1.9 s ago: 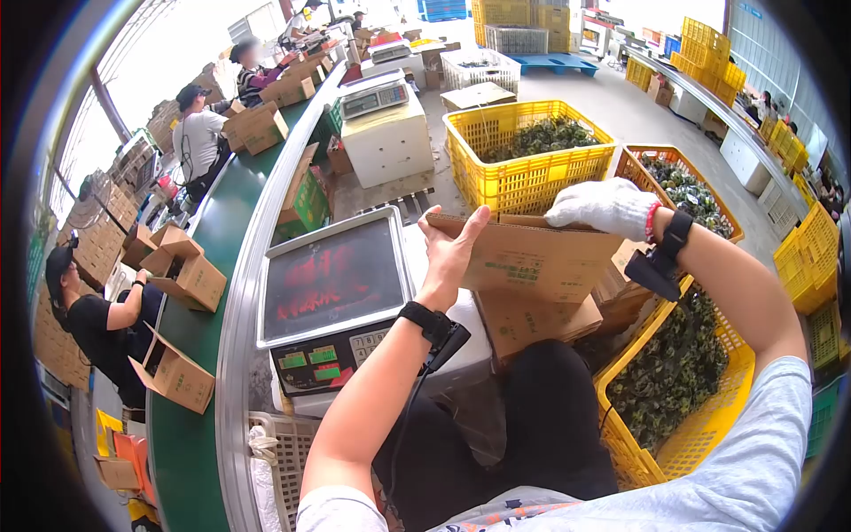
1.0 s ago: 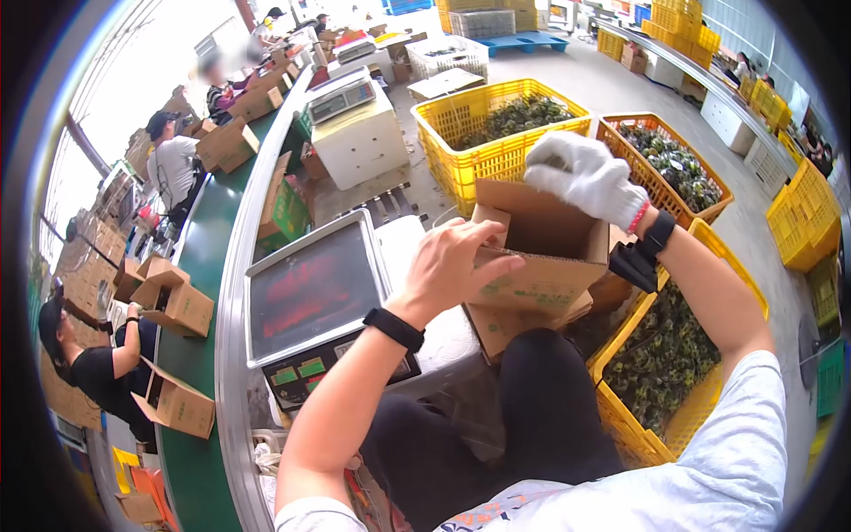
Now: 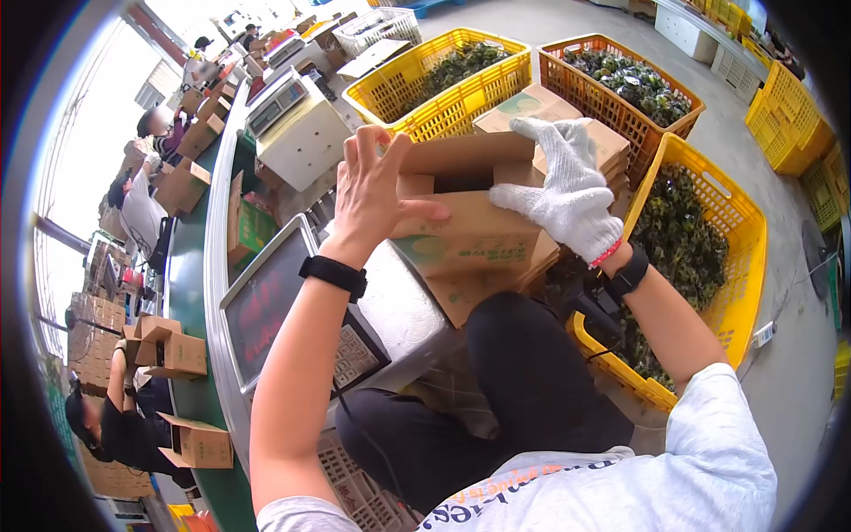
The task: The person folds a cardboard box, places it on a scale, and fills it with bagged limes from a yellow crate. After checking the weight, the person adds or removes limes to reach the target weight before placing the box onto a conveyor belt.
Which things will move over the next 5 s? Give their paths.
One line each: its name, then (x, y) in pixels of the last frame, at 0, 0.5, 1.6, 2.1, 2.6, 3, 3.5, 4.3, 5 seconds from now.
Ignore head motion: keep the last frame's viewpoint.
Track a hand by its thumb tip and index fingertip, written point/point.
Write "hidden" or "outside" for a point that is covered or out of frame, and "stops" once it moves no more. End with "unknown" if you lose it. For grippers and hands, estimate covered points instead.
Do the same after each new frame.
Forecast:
brown cardboard box with green print: (465, 210) (476, 222) (627, 305) (625, 311) (628, 312) (628, 310) (629, 312) (664, 287) (250, 252)
handful of bagged limes: hidden hidden (717, 216) (717, 216) (702, 213) (682, 253) hidden hidden (148, 342)
left hand: (440, 208)/(410, 142) (462, 269)/(484, 171) (642, 294)/(608, 303) (636, 299)/(622, 322) (636, 304)/(637, 330) (635, 305)/(634, 329) (626, 295)/(616, 319) (636, 276)/(639, 301) (255, 331)/(270, 288)
right hand: (505, 188)/(527, 122) (529, 219)/(529, 196) (713, 219)/(719, 216) (688, 204)/(704, 202) (688, 212)/(694, 211) (669, 257)/(660, 252) (678, 247)/(679, 250) (703, 249)/(680, 262) (208, 348)/(205, 322)

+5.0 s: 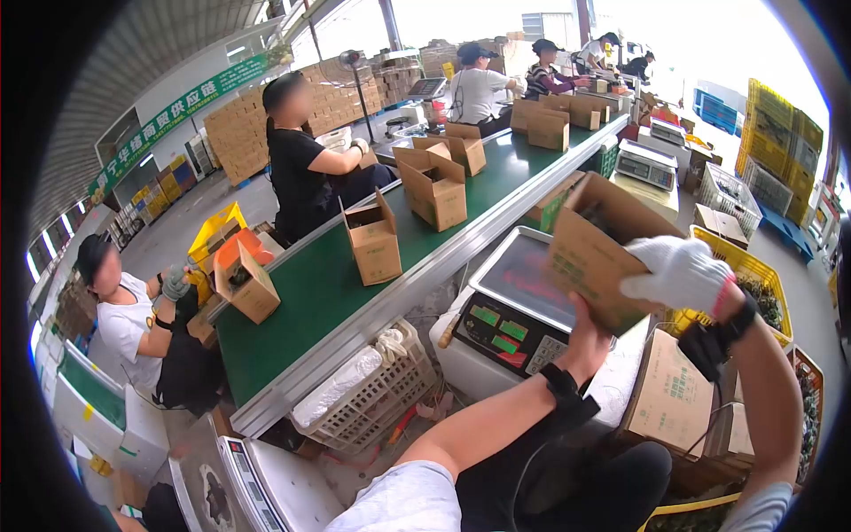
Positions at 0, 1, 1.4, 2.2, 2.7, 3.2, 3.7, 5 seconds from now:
brown cardboard box with green print: (609, 253) (574, 263) stops
bagged green lime: hidden hidden hidden hidden outside (719, 524) hidden hidden
left hand: (574, 294)/(603, 288) (588, 235)/(579, 218) (600, 424)/(608, 401) (575, 410)/(574, 400) (593, 410)/(589, 402) (593, 409)/(589, 403) (593, 408)/(589, 402) (575, 413)/(571, 396)
right hand: (633, 291)/(625, 271) (705, 298)/(708, 275) (740, 514)/(736, 513) outside (708, 524)/outside (713, 526)/(723, 527) unknown

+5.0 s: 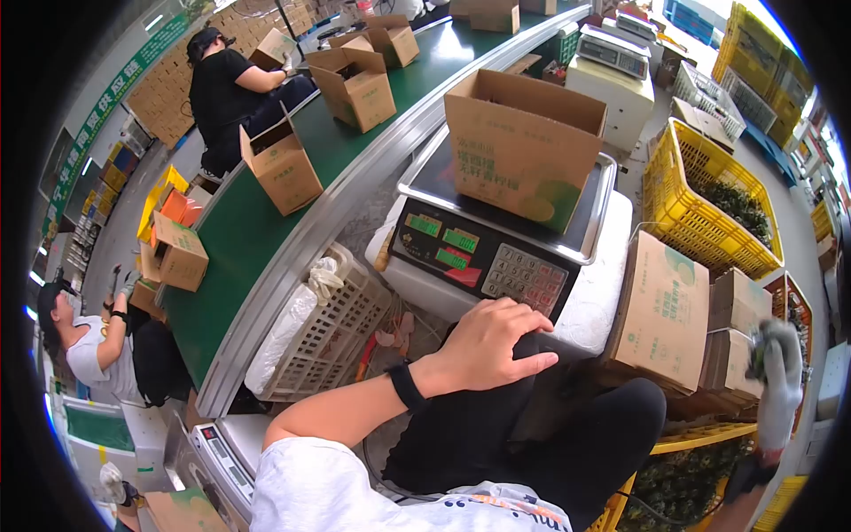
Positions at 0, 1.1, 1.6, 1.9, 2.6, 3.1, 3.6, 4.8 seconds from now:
brown cardboard box with green print: (523, 149) (523, 149) (515, 147) (518, 154) (532, 167) (456, 167) (222, 231) (237, 225)
left hand: (550, 359)/(543, 331) (485, 340)/(487, 307) (450, 80)/(478, 91) (485, 118)/(490, 103) (480, 124)/(491, 159) (372, 165)/(407, 181) (203, 256)/(226, 260) (648, 357)/(627, 303)
right hand: (770, 345)/(763, 339) (688, 223)/(680, 209) (569, 175)/(579, 133) (556, 185)/(555, 161) (588, 194)/(582, 171) (532, 199)/(549, 137) (644, 271)/(642, 244) (682, 345)/(697, 347)

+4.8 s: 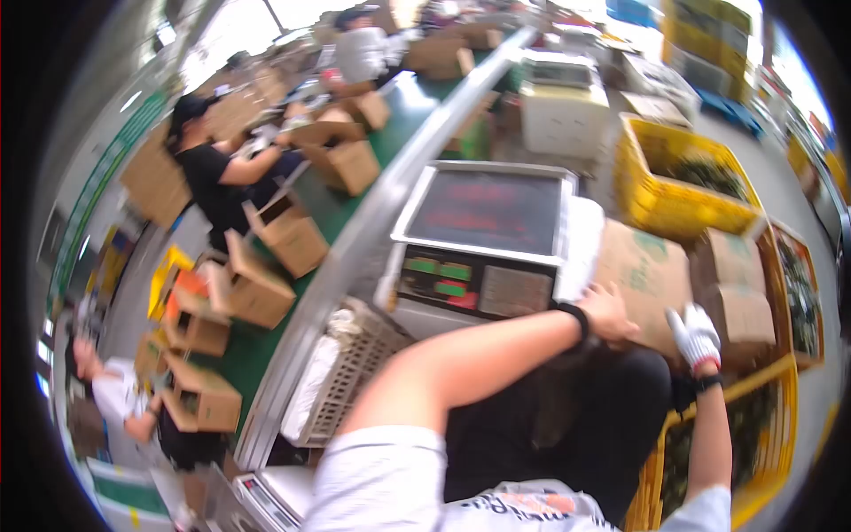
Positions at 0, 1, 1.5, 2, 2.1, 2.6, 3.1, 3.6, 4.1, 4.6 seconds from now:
brown cardboard box with green print: (644, 282) (660, 280) (670, 290) (686, 285) (692, 286) (715, 299) (698, 262) (693, 255) (694, 276) (693, 279)
left hand: (635, 328)/(606, 289) (652, 223)/(600, 193) (660, 235)/(612, 204) (680, 278)/(655, 230) (684, 276)/(661, 230) (692, 297)/(689, 245) (678, 269)/(668, 254) (682, 244)/(667, 209) (686, 254)/(680, 230) (688, 274)/(718, 232)
right hand: (671, 313)/(689, 311) (704, 287)/(697, 257) (714, 265)/(712, 261) (695, 219)/(701, 221) (705, 226)/(709, 226) (758, 256)/(768, 251) (756, 222)/(756, 225) (731, 269)/(731, 270) (726, 273)/(733, 255) (769, 398)/(767, 390)

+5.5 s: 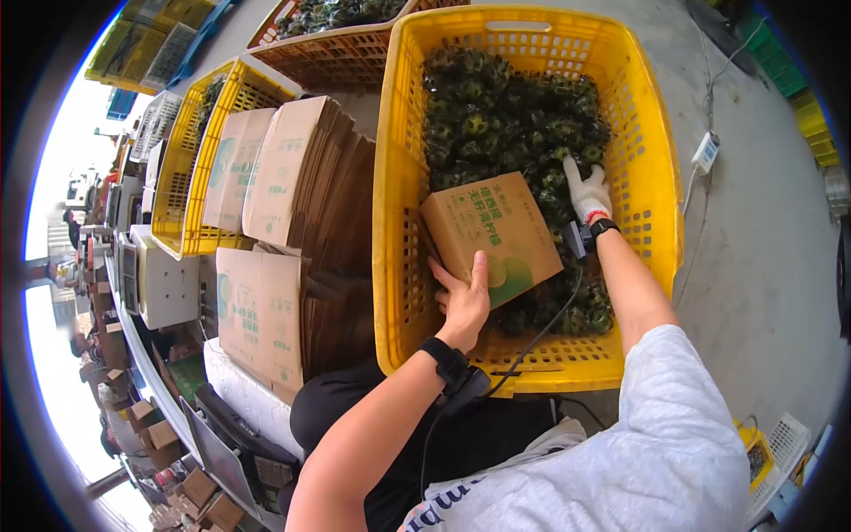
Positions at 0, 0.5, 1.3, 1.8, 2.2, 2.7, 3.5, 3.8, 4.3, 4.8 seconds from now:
brown cardboard box with green print: (492, 239) (503, 232) (470, 227) (180, 518) (198, 499) (203, 509) stops
handful of bagged limes: (569, 180) (548, 188) (276, 362) (126, 472) hidden hidden (177, 482) (177, 482) (177, 482) hidden
left hand: (482, 253)/(425, 258) (501, 246)/(449, 256) (373, 278)/(425, 241) (211, 501)/(194, 461) (220, 483)/(217, 460) (203, 513)/(199, 507) (205, 519)/(176, 502) outside outside/(211, 527) (207, 512)/(209, 486)
right hand: (569, 159)/(599, 167) (547, 189)/(549, 179) (537, 154)/(494, 139) outside (195, 516)/(186, 506) (205, 510)/(191, 489) (169, 378)/(162, 359) (387, 192)/(394, 166) (180, 390)/(166, 367) (178, 474)/(178, 467)

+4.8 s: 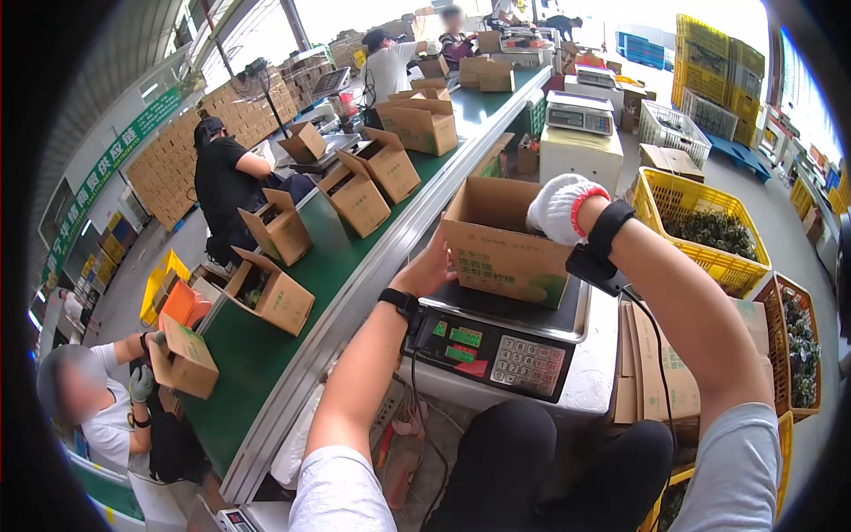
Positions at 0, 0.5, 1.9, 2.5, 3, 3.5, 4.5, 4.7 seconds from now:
brown cardboard box with green print: (509, 243) (505, 250) (522, 254) (314, 274) (318, 245) (449, 250) stops
brown cardboard box with green print: (665, 366) (665, 366) (665, 366) (665, 366) (665, 366) (667, 361) (682, 379) (672, 379)
left hand: (441, 219)/(472, 233) (450, 221)/(478, 243) (488, 232)/(493, 226) (306, 281)/(325, 304) (301, 234)/(316, 253) (664, 379)/(645, 381) (681, 361)/(650, 292) (666, 408)/(655, 349)
right hand: (556, 225)/(554, 222) (531, 250)/(504, 234) (604, 242)/(609, 209) (646, 297)/(640, 289) (696, 361)/(710, 348) (697, 372)/(718, 357) (721, 363)/(724, 368) (703, 349)/(713, 353)

